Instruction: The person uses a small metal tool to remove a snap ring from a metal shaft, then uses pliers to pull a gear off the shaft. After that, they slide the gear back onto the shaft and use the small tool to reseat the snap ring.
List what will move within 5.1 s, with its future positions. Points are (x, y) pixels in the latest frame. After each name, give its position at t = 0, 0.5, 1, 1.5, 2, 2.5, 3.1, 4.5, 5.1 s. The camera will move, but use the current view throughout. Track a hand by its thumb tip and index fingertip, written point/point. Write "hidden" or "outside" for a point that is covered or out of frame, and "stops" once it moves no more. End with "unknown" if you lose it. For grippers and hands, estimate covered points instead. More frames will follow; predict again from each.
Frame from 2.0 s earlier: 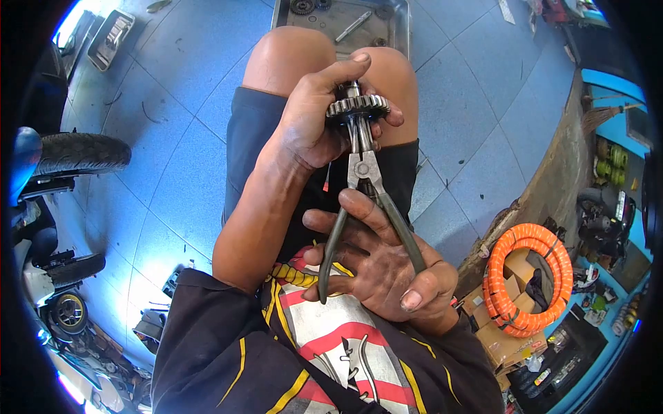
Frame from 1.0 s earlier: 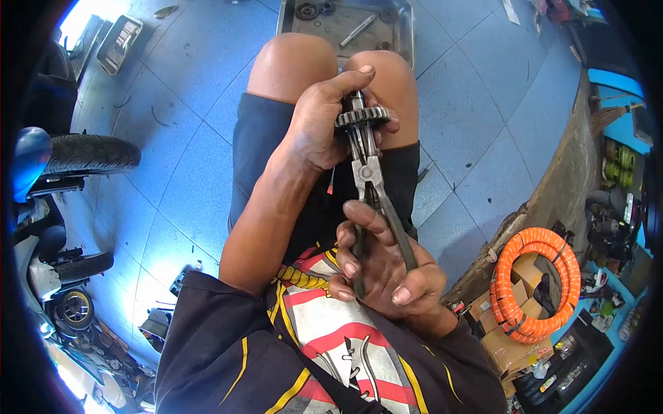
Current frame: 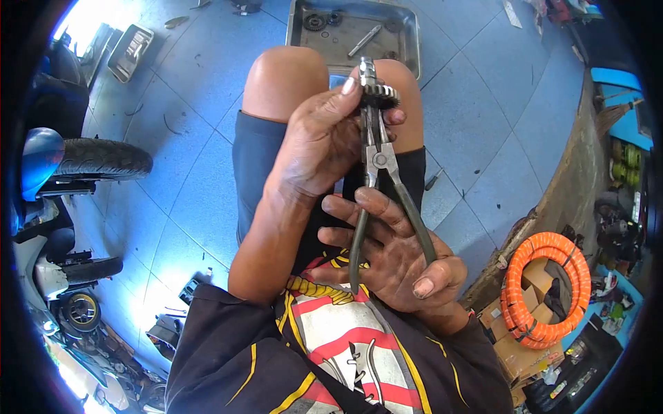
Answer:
splined metal shaft with gear: (373, 101) (367, 98) (367, 85) (359, 88) (358, 94) (359, 93) (360, 94) stops
green-handled snap ring pliers: (382, 181) (368, 166) (375, 166) (357, 167) (356, 170) (357, 169) (358, 169) (360, 174) (364, 177)
left hand: (347, 80)/(384, 91) (325, 76)/(376, 85) (314, 77)/(380, 80) (309, 84)/(373, 76) (309, 87)/(371, 81) (307, 88)/(378, 84) (308, 89)/(377, 86) (311, 91)/(380, 88) (308, 90)/(382, 89)
right hand: (427, 290)/(356, 190) (409, 281)/(342, 170) (403, 297)/(342, 177) (389, 297)/(328, 176) (386, 305)/(327, 180) unknown

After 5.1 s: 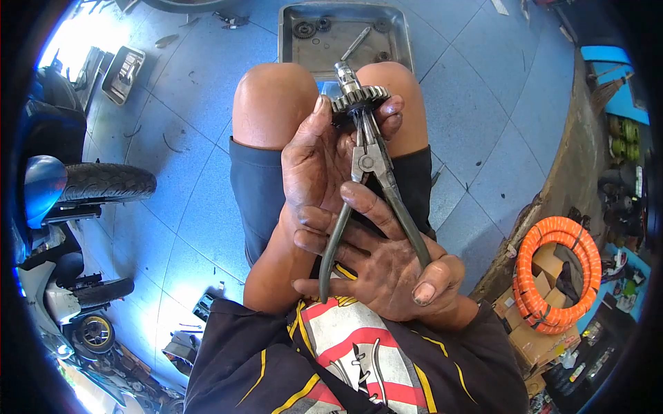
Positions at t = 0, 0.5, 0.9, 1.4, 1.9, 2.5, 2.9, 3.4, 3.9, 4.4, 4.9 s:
splined metal shaft with gear: (362, 103) (363, 108) (364, 108) (363, 108) (365, 111) (367, 112) (370, 111) (364, 116) (374, 141) (405, 203) (342, 193)
green-handled snap ring pliers: (369, 183) (373, 186) (380, 183) (364, 186) (372, 187) (383, 182) (374, 184) (389, 186) (504, 164) (560, 105) outside
left hand: (307, 102)/(379, 94) (313, 104)/(381, 101) (312, 104)/(374, 95) (319, 101)/(370, 95) (320, 102)/(378, 100) (331, 102)/(377, 97) (333, 102)/(380, 103) (322, 101)/(368, 92) (310, 108)/(366, 107) (329, 232)/(362, 133) (362, 280)/(370, 159)
right hand: (434, 298)/(338, 188) (436, 292)/(344, 194) (429, 285)/(358, 198) (415, 298)/(327, 202) (423, 288)/(347, 196) (426, 285)/(354, 199) (403, 287)/(346, 199) (413, 286)/(368, 206) (432, 237)/(456, 191) (514, 154)/(494, 107) (317, 26)/(306, 35)

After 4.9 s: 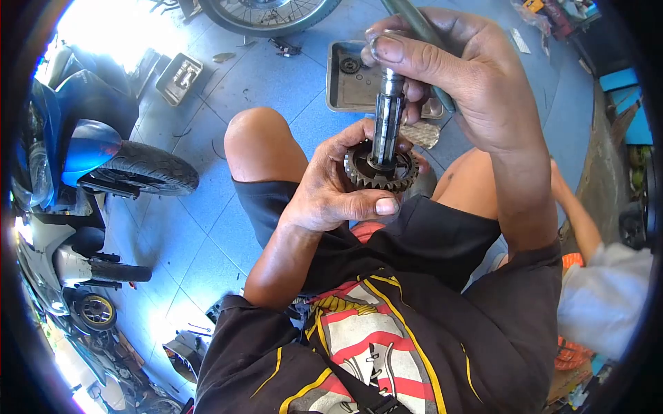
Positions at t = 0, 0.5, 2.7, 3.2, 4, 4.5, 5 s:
splined metal shaft with gear: (385, 140) (366, 126) (364, 155) stops
green-handled snap ring pliers: (420, 31) (467, 15) hidden hidden (395, 134) stops
left hand: (395, 209)/(402, 138) (386, 177)/(362, 131) (383, 184)/(355, 157) stops
right hand: (381, 51)/(373, 56) (484, 56)/(457, 16) unknown

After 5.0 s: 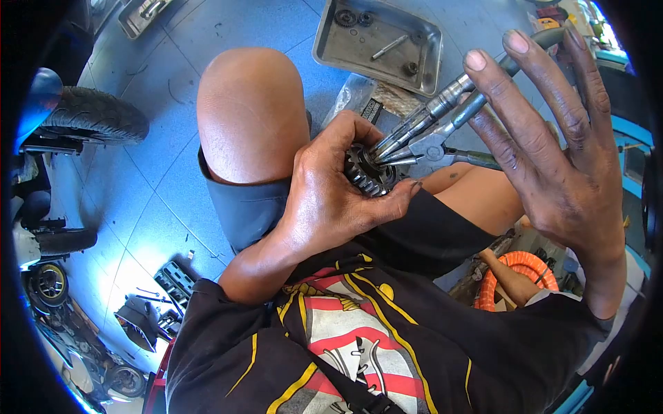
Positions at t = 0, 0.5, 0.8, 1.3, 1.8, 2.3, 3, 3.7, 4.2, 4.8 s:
splined metal shaft with gear: (392, 146) (381, 159) (382, 163) (384, 164) (387, 164) (390, 165) (399, 163) (380, 168) (363, 142) (377, 114)
green-handled snap ring pliers: (453, 146) (442, 148) (443, 147) (445, 149) (448, 149) (449, 150) (451, 178) (459, 140) (588, 108) (423, 196)
left hand: (411, 192)/(376, 149) (398, 190)/(372, 156) (394, 191)/(374, 161) (394, 191)/(376, 159) (395, 191)/(379, 159) (396, 191)/(380, 158) (395, 194)/(378, 160) (401, 193)/(379, 162) (306, 167)/(384, 139) (368, 167)/(378, 109)
right hand: (502, 134)/(491, 105) (493, 140)/(482, 106) (488, 140)/(475, 106) (486, 147)/(480, 119) (488, 147)/(483, 124) (490, 149)/(487, 129) (497, 144)/(477, 115) (563, 116)/(541, 71) (586, 158)/(587, 127) (417, 204)/(419, 208)

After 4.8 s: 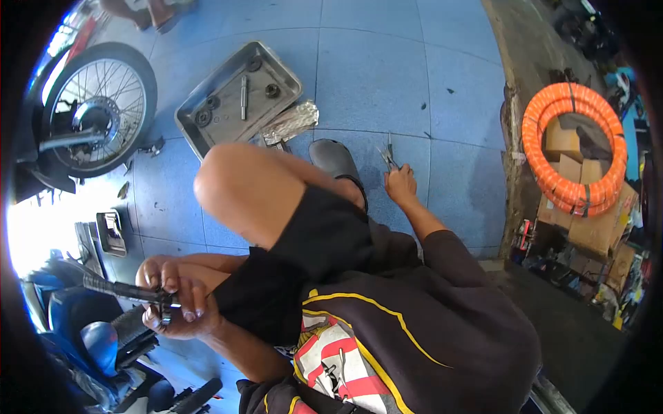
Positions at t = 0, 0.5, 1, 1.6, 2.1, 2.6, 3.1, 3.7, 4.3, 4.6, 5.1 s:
splined metal shaft with gear: (145, 296) (116, 289) (98, 280) (96, 276) (109, 271) (120, 254) (127, 256) (116, 293) (130, 266) (136, 264) (124, 271)
green-handled snap ring pliers: (390, 160) (374, 176) hidden hidden hidden hidden hidden hidden hidden hidden hidden
small metal pick with black handle: (391, 146) (387, 148) (304, 127) (271, 110) (180, 70) (147, 251) (155, 256) (144, 266) (159, 266) (161, 267) (163, 261)
left hand: (156, 317)/(153, 281) (142, 341)/(128, 266) (98, 309)/(104, 270) (114, 296)/(107, 258) (136, 290)/(123, 278) (142, 271)/(130, 258) (149, 277)/(138, 259) (141, 317)/(128, 294) (162, 292)/(142, 274) (167, 287)/(146, 275) (150, 296)/(138, 280)
right hand: (387, 175)/(394, 174) (383, 156)/(391, 148) (304, 130)/(305, 126) (260, 153)/(259, 151) (192, 111)/(165, 107) (162, 250)/(128, 252) (167, 257)/(139, 254) (152, 277)/(138, 267) (164, 275)/(170, 262) (161, 274)/(174, 262) (171, 265)/(156, 257)

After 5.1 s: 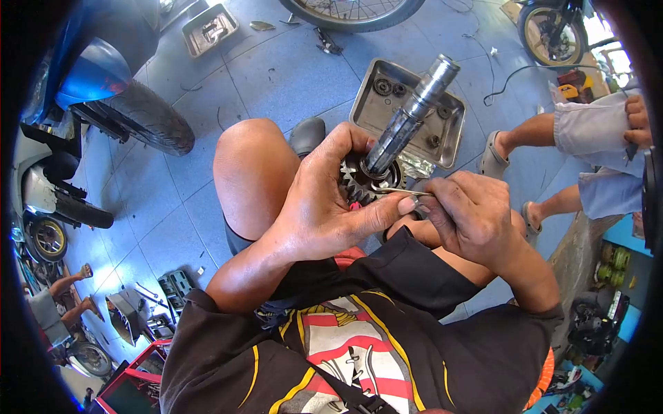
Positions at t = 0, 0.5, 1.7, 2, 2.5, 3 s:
splined metal shaft with gear: (394, 141) (398, 146) (400, 147) (400, 149) (403, 152) (380, 147)
small metal pick with black handle: (423, 194) (422, 196) (420, 203) (419, 207) (424, 208) (435, 203)
right hand: (421, 204)/(436, 190) (420, 207)/(432, 190) (430, 212)/(442, 214) (436, 217)/(442, 216) (452, 206)/(462, 208) (440, 213)/(448, 217)

